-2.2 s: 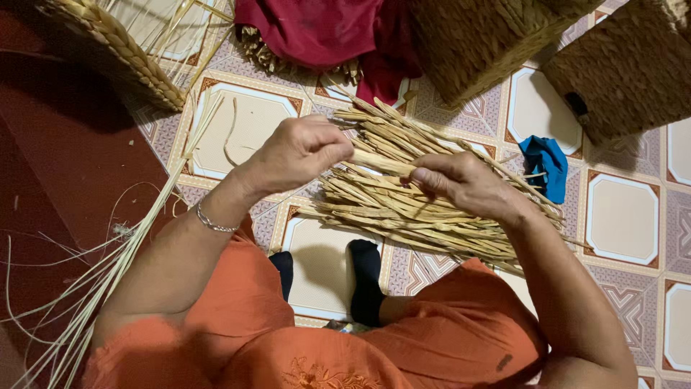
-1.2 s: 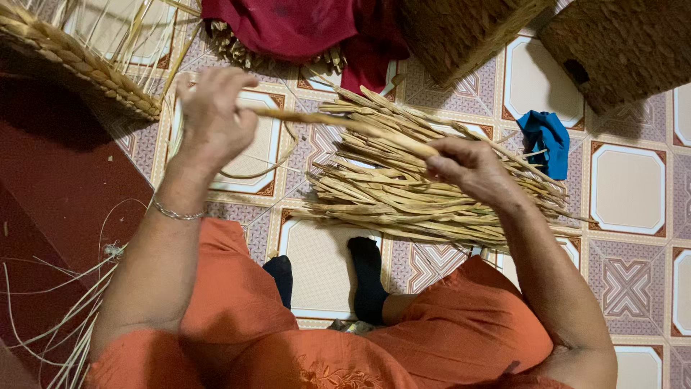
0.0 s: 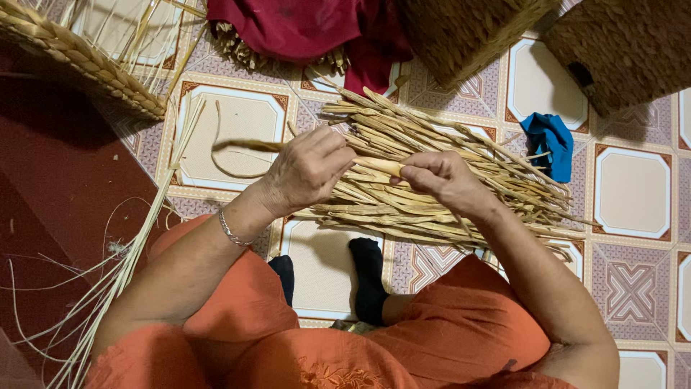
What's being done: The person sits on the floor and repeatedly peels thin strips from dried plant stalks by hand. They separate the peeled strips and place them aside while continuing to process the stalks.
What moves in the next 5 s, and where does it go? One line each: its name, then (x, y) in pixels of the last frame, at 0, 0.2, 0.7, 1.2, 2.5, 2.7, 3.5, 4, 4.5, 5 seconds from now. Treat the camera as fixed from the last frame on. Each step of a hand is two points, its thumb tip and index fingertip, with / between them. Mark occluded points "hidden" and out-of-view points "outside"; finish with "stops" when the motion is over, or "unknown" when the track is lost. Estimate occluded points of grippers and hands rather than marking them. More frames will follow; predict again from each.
dried tan plant stalk: (378, 165) (378, 164) (374, 160) (381, 172) (372, 167) (375, 163) (410, 126) (461, 132) (496, 152) (498, 170)
left hand: (346, 163)/(344, 160) (351, 169)/(348, 183) (359, 166)/(353, 151) (366, 185)/(362, 188) (368, 168)/(372, 161) (369, 164)/(375, 159) (344, 162)/(343, 164) (342, 189)/(342, 192) (367, 213)/(363, 224) (396, 251)/(376, 250)
right hand: (406, 170)/(398, 181) (397, 166)/(397, 165) (396, 166)/(397, 174) (395, 164)/(392, 166) (384, 168)/(393, 178) (380, 162)/(381, 165) (438, 129)/(425, 157) (534, 96)/(508, 92) (609, 98)/(588, 96) (578, 112)/(571, 108)

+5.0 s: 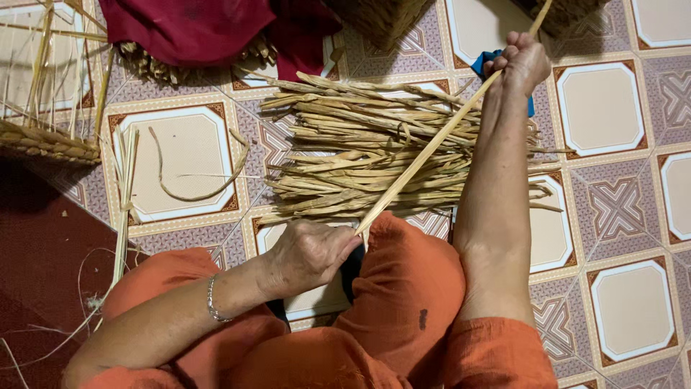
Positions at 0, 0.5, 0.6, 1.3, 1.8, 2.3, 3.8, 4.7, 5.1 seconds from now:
dried tan plant stalk: (448, 128) (419, 144) (419, 146) hidden hidden hidden hidden hidden hidden
dried tan plant stalk: hidden hidden hidden hidden hidden (362, 139) (344, 146) (350, 143) (346, 139)
left hand: (356, 245)/(336, 250) (315, 159)/(323, 150) (302, 171)/(306, 168) (304, 185)/(308, 165) (307, 188)/(307, 174) (306, 147)/(308, 130) (311, 134)/(314, 128) (323, 148)/(319, 156) (313, 137)/(312, 134)
right hand: (525, 37)/(516, 35) (492, 130)/(505, 147) (483, 125)/(508, 130) (401, 133)/(402, 124) (385, 129)/(380, 124) (369, 143)/(368, 141) (358, 155)/(354, 164) (372, 136)/(367, 145) (360, 141)/(357, 143)

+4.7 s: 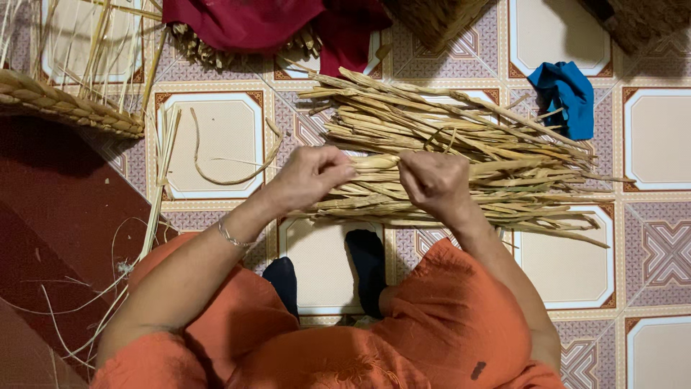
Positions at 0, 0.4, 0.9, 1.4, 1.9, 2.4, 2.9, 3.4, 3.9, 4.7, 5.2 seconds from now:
dried tan plant stalk: (380, 163) (375, 160) (378, 164) (373, 160) (374, 164) (381, 175) (379, 180) (376, 178) (389, 159) (413, 166) hidden
left hand: (349, 167)/(344, 175) (339, 156)/(340, 151) (347, 167)/(346, 163) (344, 156)/(345, 149) (351, 168)/(346, 157) (375, 194)/(373, 157) (378, 193)/(379, 157) (372, 184)/(373, 172) (352, 159)/(356, 153) (341, 170)/(348, 174) (323, 187)/(341, 181)
right hand: (404, 158)/(399, 166) (390, 164)/(388, 164) (401, 164)/(397, 170) (387, 164)/(386, 160) (390, 164)/(390, 166) (388, 166)/(388, 161) (388, 170)/(384, 161) (379, 175)/(376, 170) (407, 160)/(417, 161) (415, 143)/(413, 145) (404, 129)/(401, 119)

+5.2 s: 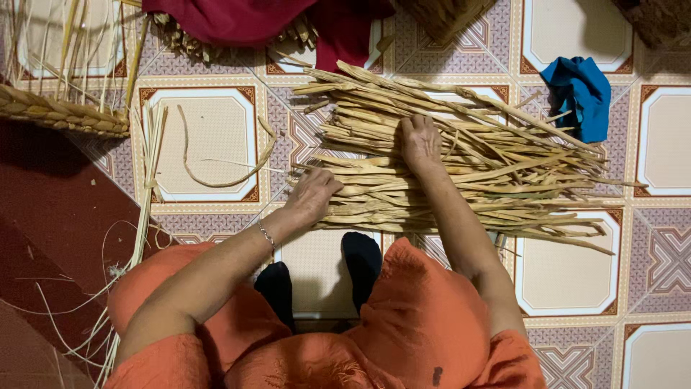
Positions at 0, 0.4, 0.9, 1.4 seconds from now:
dried tan plant stalk: hidden (421, 145) (405, 173) (427, 160)
left hand: (321, 195)/(340, 188) (324, 163)/(346, 149) (305, 156)/(303, 161) (277, 167)/(286, 153)
right hand: (407, 134)/(404, 123) (395, 135)/(397, 132) (377, 167)/(373, 165) (438, 161)/(462, 158)

